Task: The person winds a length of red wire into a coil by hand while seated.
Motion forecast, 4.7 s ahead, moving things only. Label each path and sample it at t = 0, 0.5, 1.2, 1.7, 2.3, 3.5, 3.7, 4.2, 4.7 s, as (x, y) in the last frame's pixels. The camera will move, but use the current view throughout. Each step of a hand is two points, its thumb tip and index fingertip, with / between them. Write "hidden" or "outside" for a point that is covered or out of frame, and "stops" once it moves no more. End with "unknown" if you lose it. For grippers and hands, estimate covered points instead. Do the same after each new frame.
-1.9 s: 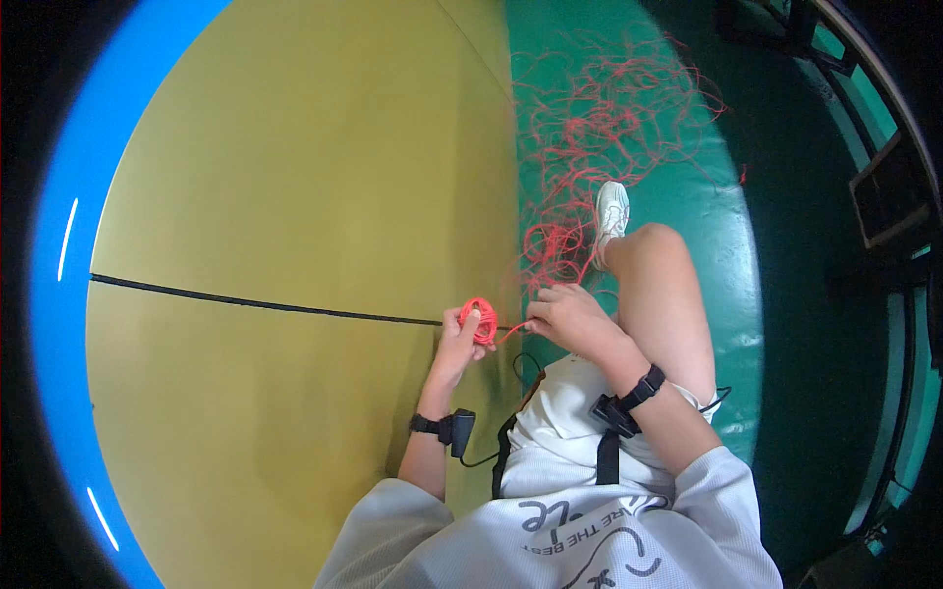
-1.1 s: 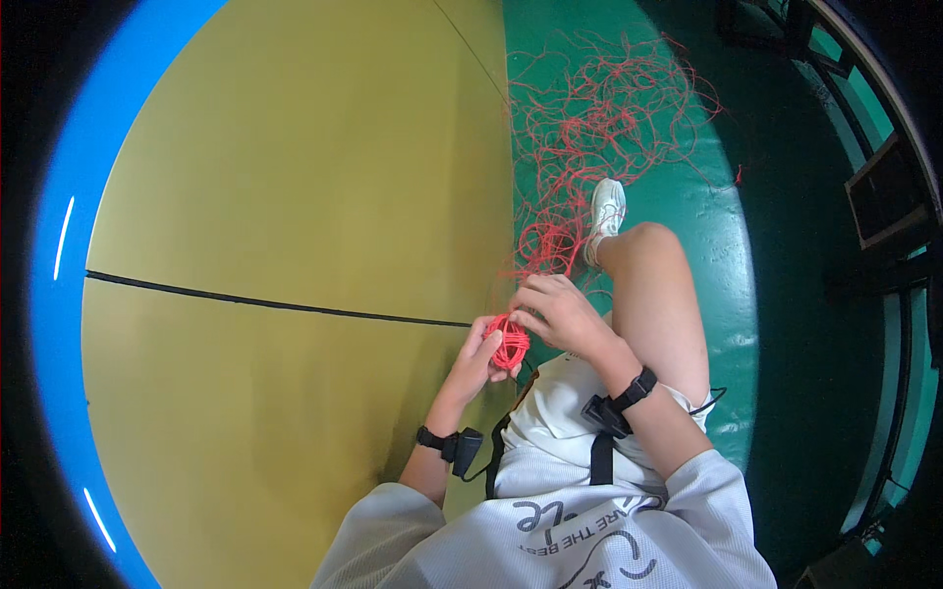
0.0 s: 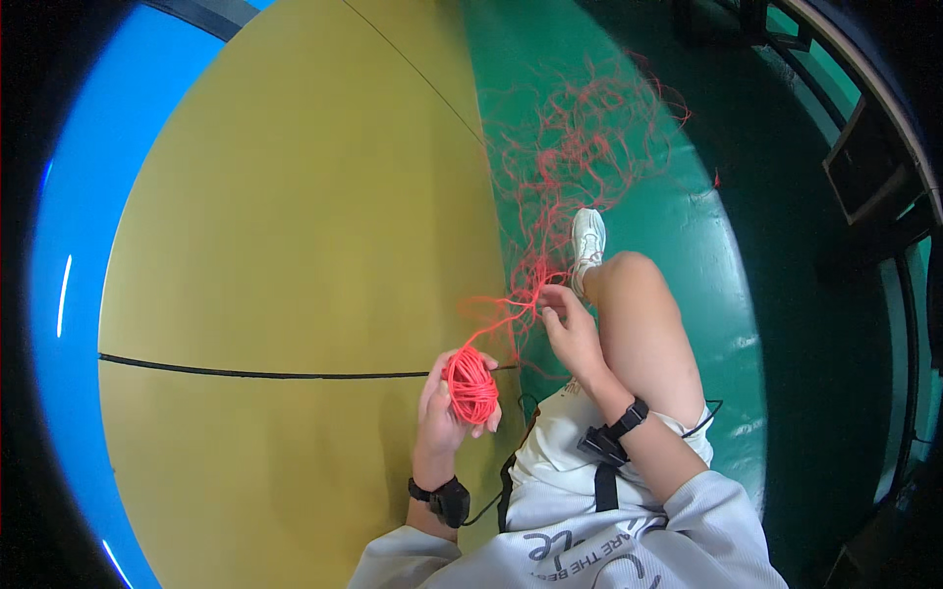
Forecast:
red wire coil: (470, 384) (454, 394) (449, 389) (452, 386) (462, 395) (491, 385) (500, 373) (492, 375) (515, 384)
left hand: (439, 378)/(471, 352) (424, 381)/(462, 369) (417, 378)/(459, 363) (421, 378)/(462, 365) (430, 382)/(470, 368) (469, 370)/(514, 349) (459, 363)/(510, 344) (461, 374)/(486, 334) (494, 390)/(510, 349)
right hand: (549, 308)/(548, 293) (536, 321)/(538, 313) (532, 330)/(535, 334) (523, 366)/(526, 359) (528, 325)/(526, 332) (531, 407)/(525, 398) (546, 442)/(538, 434) (523, 389)/(527, 351) (494, 396)/(513, 350)

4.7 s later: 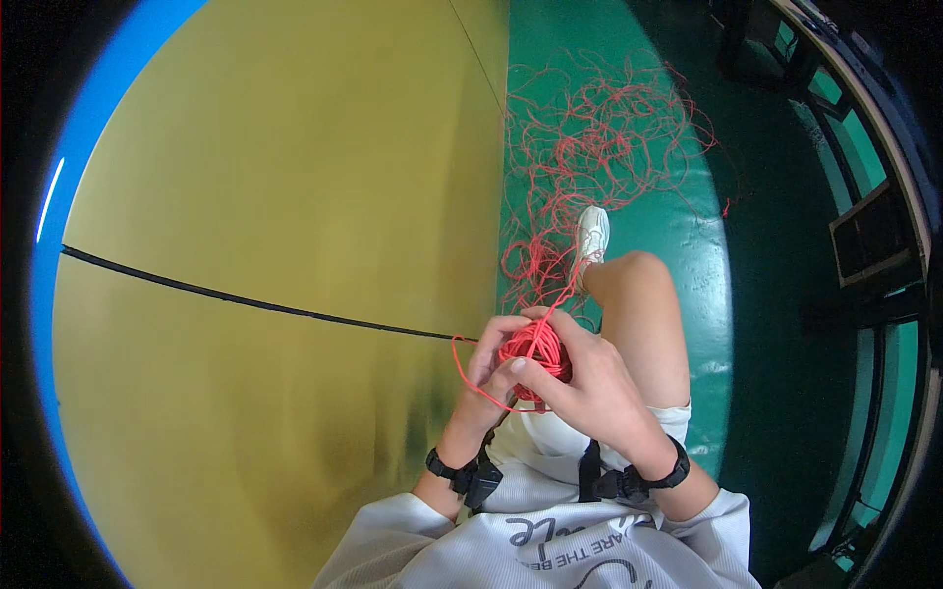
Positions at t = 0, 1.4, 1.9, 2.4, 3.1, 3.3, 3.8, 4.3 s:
red wire coil: (535, 356) (593, 394) (579, 383) (579, 374) (585, 381) (588, 377) (582, 381) (544, 378)
left hand: (515, 359)/(527, 321) (577, 369)/(599, 378) (566, 386)/(568, 357) (579, 398)/(564, 353) (571, 365)/(584, 353) (577, 361)/(588, 357) (573, 365)/(585, 352) (531, 359)/(536, 354)
right hand: (519, 365)/(539, 320) (590, 420)/(600, 371) (588, 413)/(602, 352) (588, 386)/(597, 347) (583, 400)/(600, 348) (581, 401)/(599, 349) (572, 405)/(588, 351) (546, 403)/(549, 351)

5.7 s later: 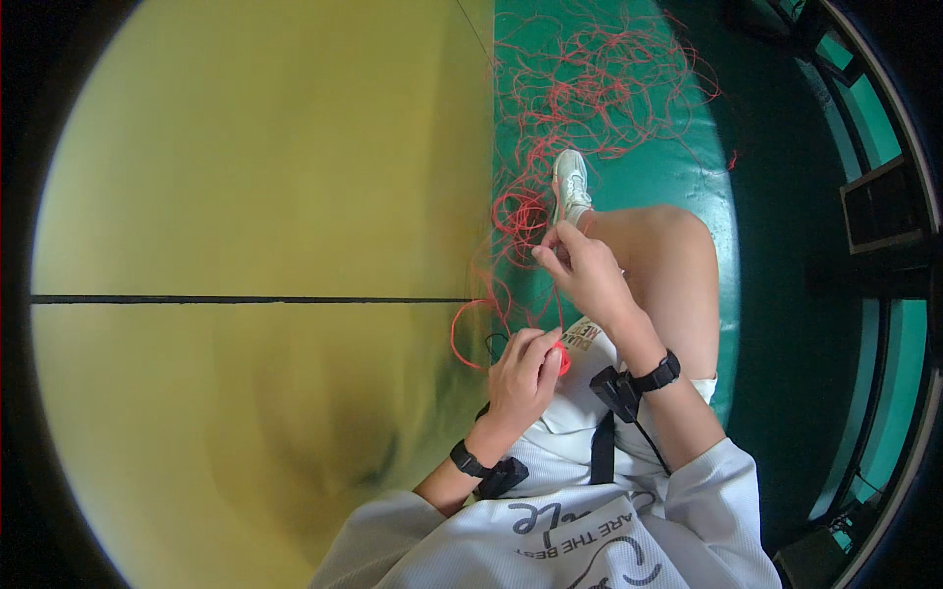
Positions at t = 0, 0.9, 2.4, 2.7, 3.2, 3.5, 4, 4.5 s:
red wire coil: (557, 358) (531, 299) (517, 261) (528, 273) (529, 247) (546, 210) (551, 252) (546, 236)
left hand: (556, 350)/(556, 335) (520, 293)/(517, 276) (520, 247)/(511, 231) (527, 256)/(522, 244) (506, 247)/(504, 228) (496, 310)/(495, 290) (528, 262)/(531, 242) (517, 261)/(522, 248)
right hand: (540, 252)/(553, 249) (561, 275)/(557, 267) (534, 243)/(537, 240) (533, 247)/(537, 236) (526, 257)/(531, 220) (550, 210)/(550, 184) (551, 252)/(544, 224) (555, 229)/(547, 214)

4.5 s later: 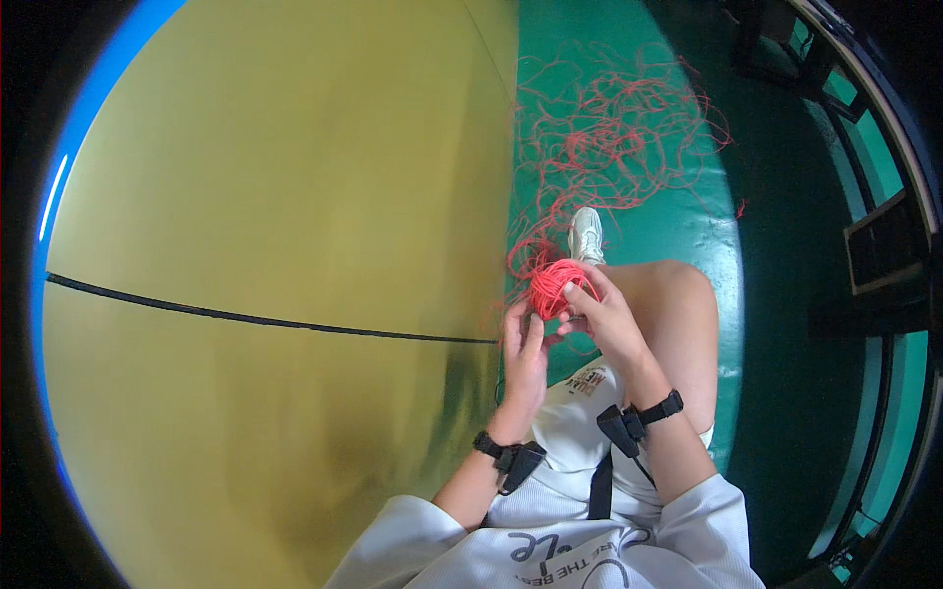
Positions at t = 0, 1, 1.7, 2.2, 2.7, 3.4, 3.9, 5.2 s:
red wire coil: (558, 290) (538, 334) (540, 346) (546, 353) (546, 350) (518, 353) (521, 359) (528, 360)
left hand: (530, 312)/(536, 299) (529, 320)/(548, 317) (534, 334)/(544, 324) (530, 328)/(552, 329) (526, 321)/(554, 335) (502, 321)/(534, 349) (507, 331)/(541, 358) (516, 337)/(542, 347)
right hand: (567, 284)/(560, 269) (552, 310)/(547, 294) (547, 333)/(556, 321) (550, 315)/(553, 319) (556, 312)/(553, 311) (540, 339)/(524, 323) (542, 337)/(530, 331) (542, 327)/(535, 325)

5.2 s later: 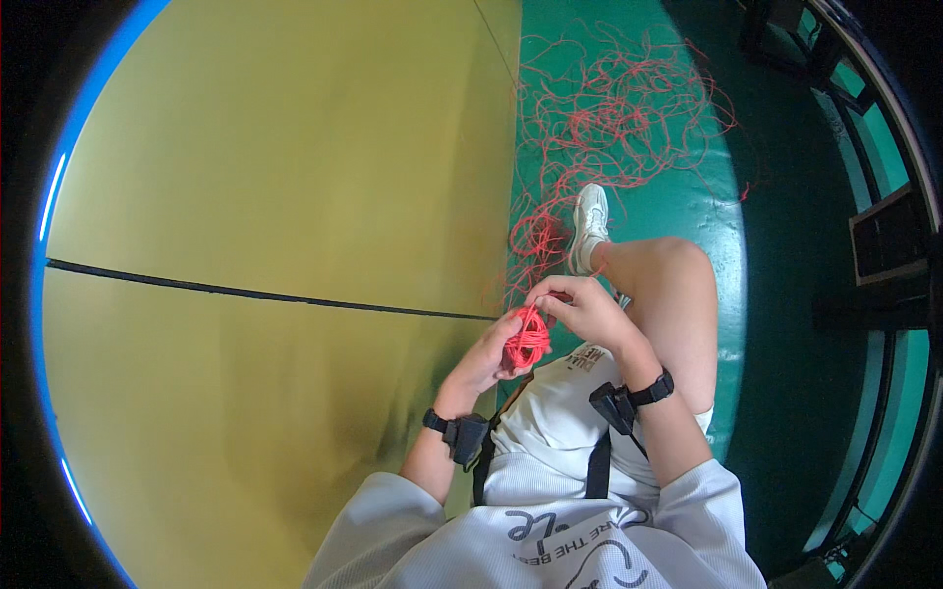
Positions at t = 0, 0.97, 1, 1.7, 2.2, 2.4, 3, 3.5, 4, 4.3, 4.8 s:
red wire coil: (526, 336) (528, 333) (527, 334) (494, 312) (500, 308) (500, 307) (502, 308) (501, 308) (502, 308) (516, 309) (520, 342)
left hand: (514, 312)/(540, 322) (515, 316)/(532, 316) (517, 316)/(534, 315) (478, 296)/(497, 302) (479, 299)/(498, 292) (479, 299)/(489, 290) (469, 300)/(485, 296) (466, 297)/(483, 298) (465, 301)/(473, 296) (490, 311)/(491, 292) (513, 332)/(519, 316)
right hand: (540, 302)/(534, 300) (543, 297)/(554, 292) (542, 296)/(554, 289) (540, 297)/(540, 306) (528, 319)/(539, 303) (529, 318)/(536, 306) (536, 306)/(538, 297) (529, 310)/(533, 301) (528, 302)/(532, 300) (536, 292)/(539, 291) (528, 319)/(531, 311)

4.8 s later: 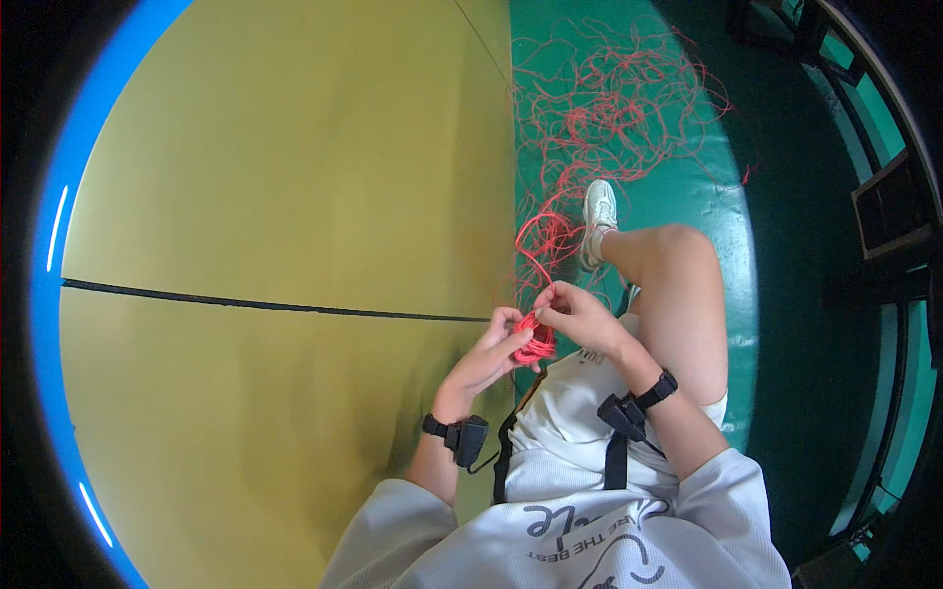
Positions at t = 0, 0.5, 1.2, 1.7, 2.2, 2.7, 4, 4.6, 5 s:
red wire coil: (532, 339) (526, 323) (538, 346) (569, 341) (562, 349) (570, 354) (547, 334) (517, 312) (520, 303)
left hand: (525, 328)/(529, 312) (528, 326)/(527, 304) (545, 342)/(543, 331) (582, 350)/(558, 315) (580, 357)/(555, 324) (588, 370)/(565, 324) (560, 337)/(541, 310) (518, 302)/(514, 289) (521, 294)/(514, 283)
right hand: (538, 314)/(541, 306) (532, 301)/(534, 295) (537, 307)/(543, 302) (574, 291)/(575, 307) (568, 285)/(568, 306) (571, 285)/(567, 309) (566, 264)/(553, 267) (541, 297)/(533, 297) (533, 313)/(542, 295)

